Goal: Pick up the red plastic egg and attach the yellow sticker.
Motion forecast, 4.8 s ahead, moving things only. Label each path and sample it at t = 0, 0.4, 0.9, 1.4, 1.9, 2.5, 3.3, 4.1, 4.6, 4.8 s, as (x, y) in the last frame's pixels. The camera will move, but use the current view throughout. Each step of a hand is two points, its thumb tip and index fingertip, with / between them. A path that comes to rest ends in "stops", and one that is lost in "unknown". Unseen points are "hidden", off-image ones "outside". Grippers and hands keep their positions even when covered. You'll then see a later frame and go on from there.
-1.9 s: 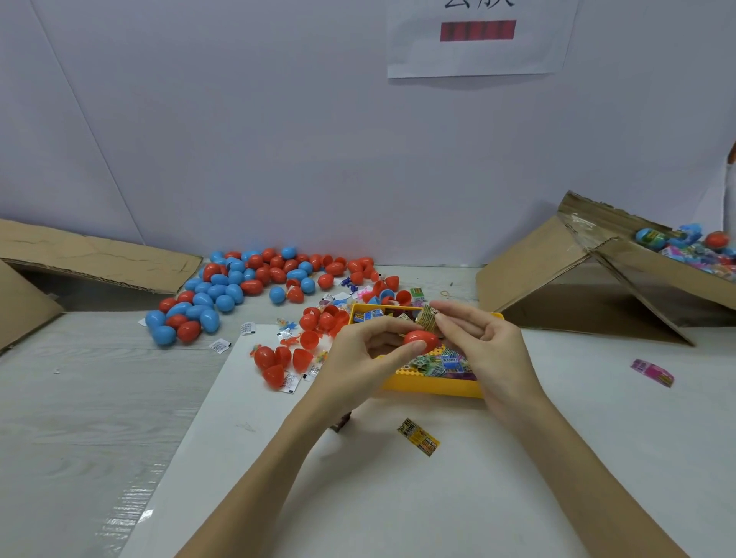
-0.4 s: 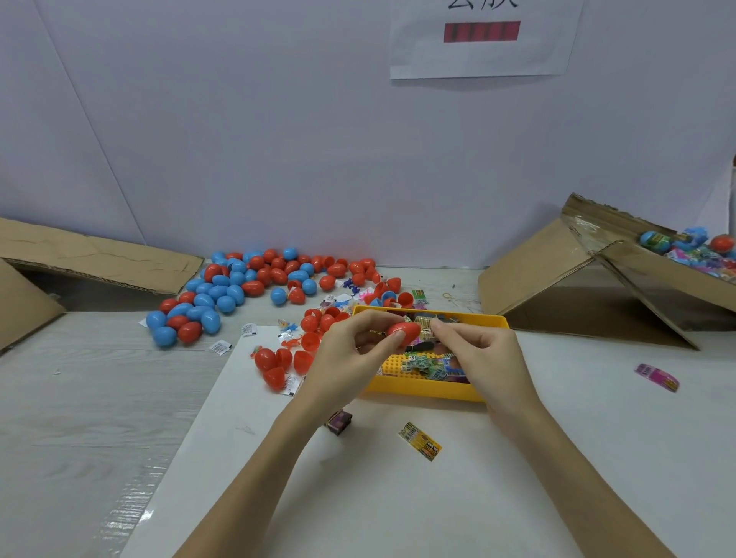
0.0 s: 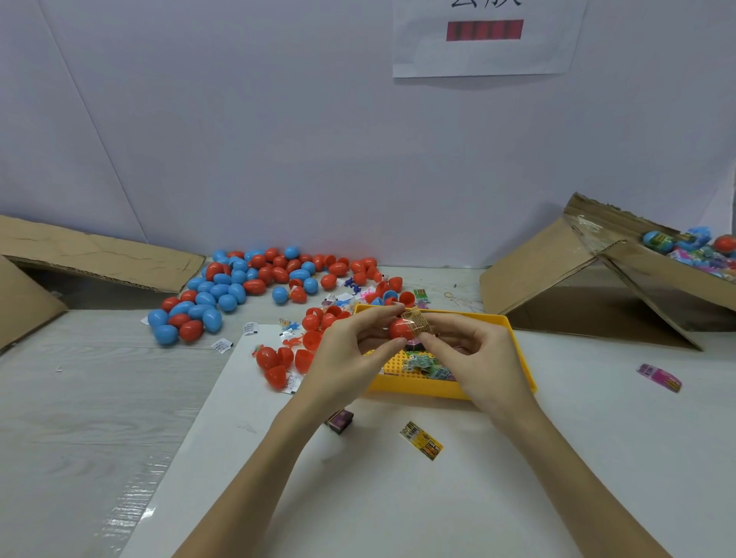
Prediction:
red plastic egg: (403, 329) (405, 325) (401, 323) (405, 318) (413, 316) (414, 321) (412, 320) (409, 325) (413, 331) (410, 332)
left hand: (404, 339)/(403, 304) (401, 325)/(407, 311) (401, 322)/(403, 306) (413, 336)/(407, 298) (413, 330)/(418, 288) (400, 323)/(413, 298) (400, 319)/(412, 299) (410, 328)/(412, 304) (413, 330)/(413, 315) (415, 334)/(412, 310)
right hand: (421, 336)/(420, 313) (426, 329)/(422, 306) (419, 333)/(418, 307) (423, 327)/(419, 306) (429, 314)/(409, 314) (422, 317)/(401, 318) (418, 324)/(413, 301) (425, 322)/(419, 328) (433, 320)/(421, 337) (430, 322)/(420, 324)

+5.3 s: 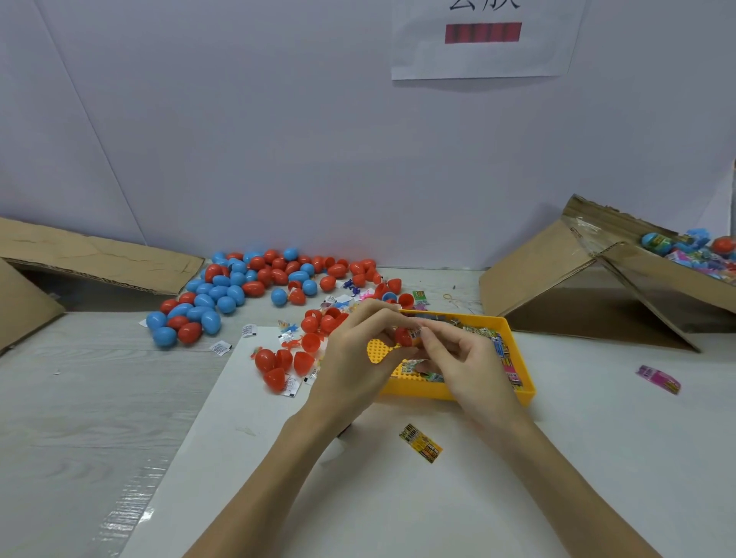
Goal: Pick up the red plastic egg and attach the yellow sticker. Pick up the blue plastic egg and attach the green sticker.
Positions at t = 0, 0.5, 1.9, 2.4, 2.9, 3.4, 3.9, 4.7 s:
red plastic egg: (406, 335) (416, 321) (664, 246) stops
yellow sticker sleeve: (415, 335) (416, 328) (668, 246) stops
blue plastic egg: (278, 297) (278, 297) (278, 297) (278, 297) (286, 294) (356, 301) (407, 329) (409, 331)
left hand: (414, 346)/(414, 321) (406, 326)/(405, 311) (391, 348)/(391, 337) (338, 309)/(338, 300) (291, 295)/(289, 284) (358, 313)/(362, 282) (399, 338)/(406, 313) (397, 320)/(401, 312)
right hand: (420, 329)/(411, 313) (408, 336)/(413, 294) (479, 290)/(461, 288) (438, 313)/(421, 320) (431, 316)/(415, 325) (431, 318)/(416, 325) (416, 333)/(410, 324) (421, 312)/(414, 331)

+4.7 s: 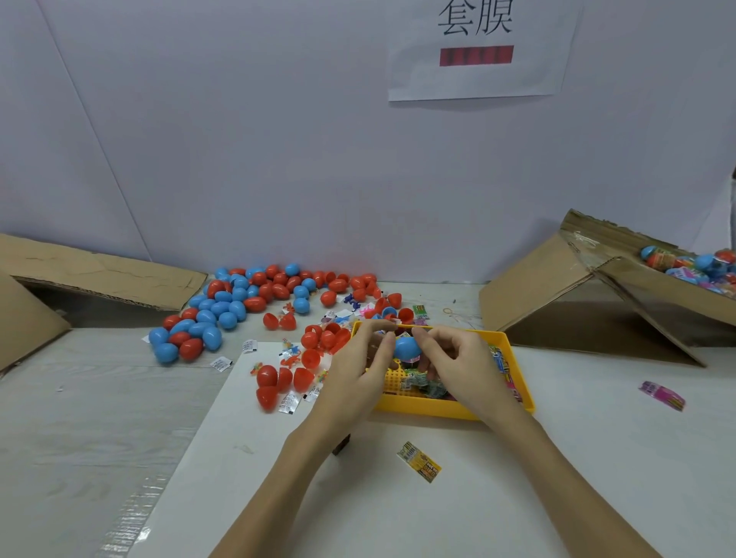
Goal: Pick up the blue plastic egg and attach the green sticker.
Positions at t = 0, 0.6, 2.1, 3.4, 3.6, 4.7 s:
blue plastic egg: (406, 347) (405, 350) (394, 342) (397, 350) (390, 352) (372, 340)
green sticker sleeve: hidden hidden (432, 385) (423, 359) (419, 360) (403, 340)
left hand: (395, 337)/(399, 328) (403, 344)/(406, 348) (398, 344)/(393, 332) (418, 360)/(422, 346) (413, 357)/(414, 354) (388, 361)/(390, 353)
right hand: (418, 328)/(412, 347) (413, 339)/(407, 340) (432, 385)/(431, 377) (425, 353)/(421, 375) (423, 347)/(416, 375) (414, 336)/(415, 341)

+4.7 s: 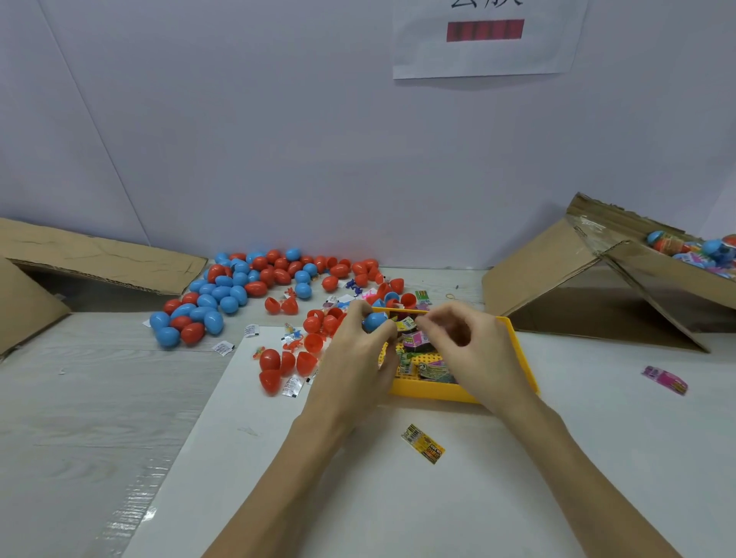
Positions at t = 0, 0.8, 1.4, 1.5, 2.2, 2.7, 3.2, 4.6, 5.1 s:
blue plastic egg: (376, 323) (401, 324) (400, 324) (402, 328) (401, 327) (397, 325) (400, 316) (403, 318) (409, 322)
green sticker sleeve: (407, 324) (431, 322) (426, 326) (423, 331) (412, 315) (412, 321) (416, 317) (410, 328) (416, 331)
left hand: (392, 345)/(394, 337) (410, 331)/(403, 309) (406, 329)/(405, 309) (409, 333)/(410, 310) (404, 331)/(399, 299) (404, 332)/(399, 300) (400, 320)/(398, 295) (397, 324)/(401, 297) (404, 325)/(411, 298)
right hand: (419, 319)/(419, 325) (439, 318)/(434, 339) (433, 317)/(425, 343) (428, 321)/(421, 344) (419, 323)/(416, 307) (415, 327)/(413, 307) (434, 304)/(411, 309) (411, 319)/(394, 318) (414, 316)/(394, 316)

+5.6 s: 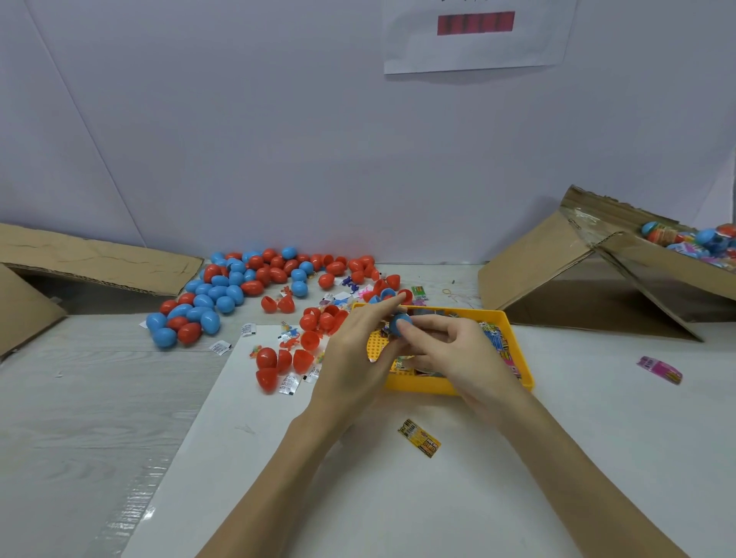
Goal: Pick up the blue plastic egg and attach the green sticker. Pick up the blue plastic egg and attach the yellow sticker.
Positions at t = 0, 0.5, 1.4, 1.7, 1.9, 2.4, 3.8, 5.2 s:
blue plastic egg: (400, 324) (409, 327) (656, 236) hidden hidden hidden hidden hidden
green sticker sleeve: (393, 326) (482, 296) (663, 236) hidden hidden hidden hidden hidden
blue plastic egg: hidden hidden hidden hidden hidden hidden (407, 323) (366, 312)
left hand: (404, 338)/(401, 295) (403, 348)/(406, 315) (388, 338)/(382, 320) (395, 344)/(381, 311) (342, 281)/(331, 276) (242, 301)/(250, 278) (416, 336)/(402, 306) (372, 315)/(363, 295)
right hand: (398, 322)/(396, 316) (395, 330)/(405, 322) (476, 268)/(455, 265) (438, 306)/(420, 301) (441, 307)/(424, 302) (438, 309)/(422, 305) (419, 314)/(412, 313) (383, 339)/(377, 326)

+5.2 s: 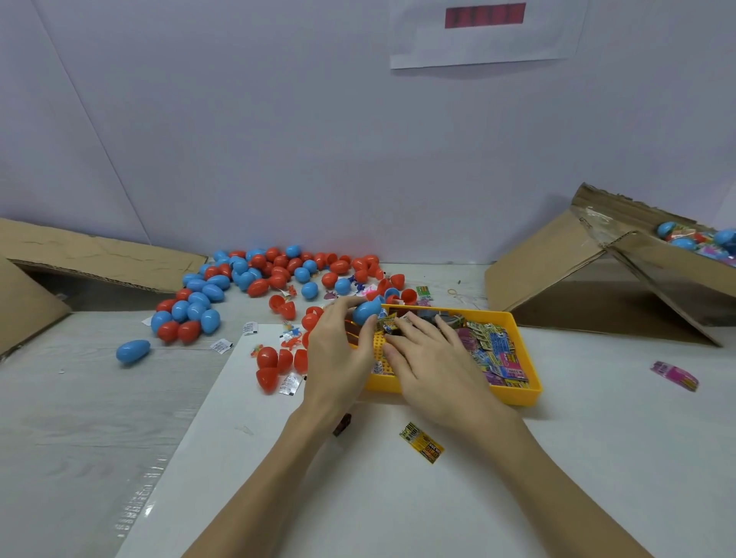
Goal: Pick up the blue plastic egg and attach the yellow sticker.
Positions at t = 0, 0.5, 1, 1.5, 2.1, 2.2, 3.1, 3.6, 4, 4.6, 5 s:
blue plastic egg: (368, 312) (376, 313) (398, 320) (405, 328) (403, 325) (403, 329) (397, 325) (397, 319) (397, 320) (397, 316) (399, 310)
yellow sticker sleeve: hidden (413, 335) (424, 329) (428, 325) (426, 329) (426, 332) (411, 316) (413, 311) stops
left hand: (374, 315)/(365, 294) (383, 317)/(375, 297) (398, 328)/(398, 305) (409, 336)/(408, 308) (405, 332)/(407, 307) (408, 336)/(411, 308) (397, 320)/(397, 314) (403, 323)/(398, 305) (403, 322)/(398, 304) (403, 324)/(395, 300) (410, 327)/(395, 281)
right hand: (385, 339)/(379, 326) (417, 321)/(420, 301) (435, 313)/(430, 306) (435, 313)/(432, 308) (431, 314)/(430, 312) (429, 316)/(427, 313) (415, 324)/(418, 285) (416, 321)/(421, 285) (417, 317)/(423, 285) (413, 318)/(412, 298) (418, 311)/(414, 296)

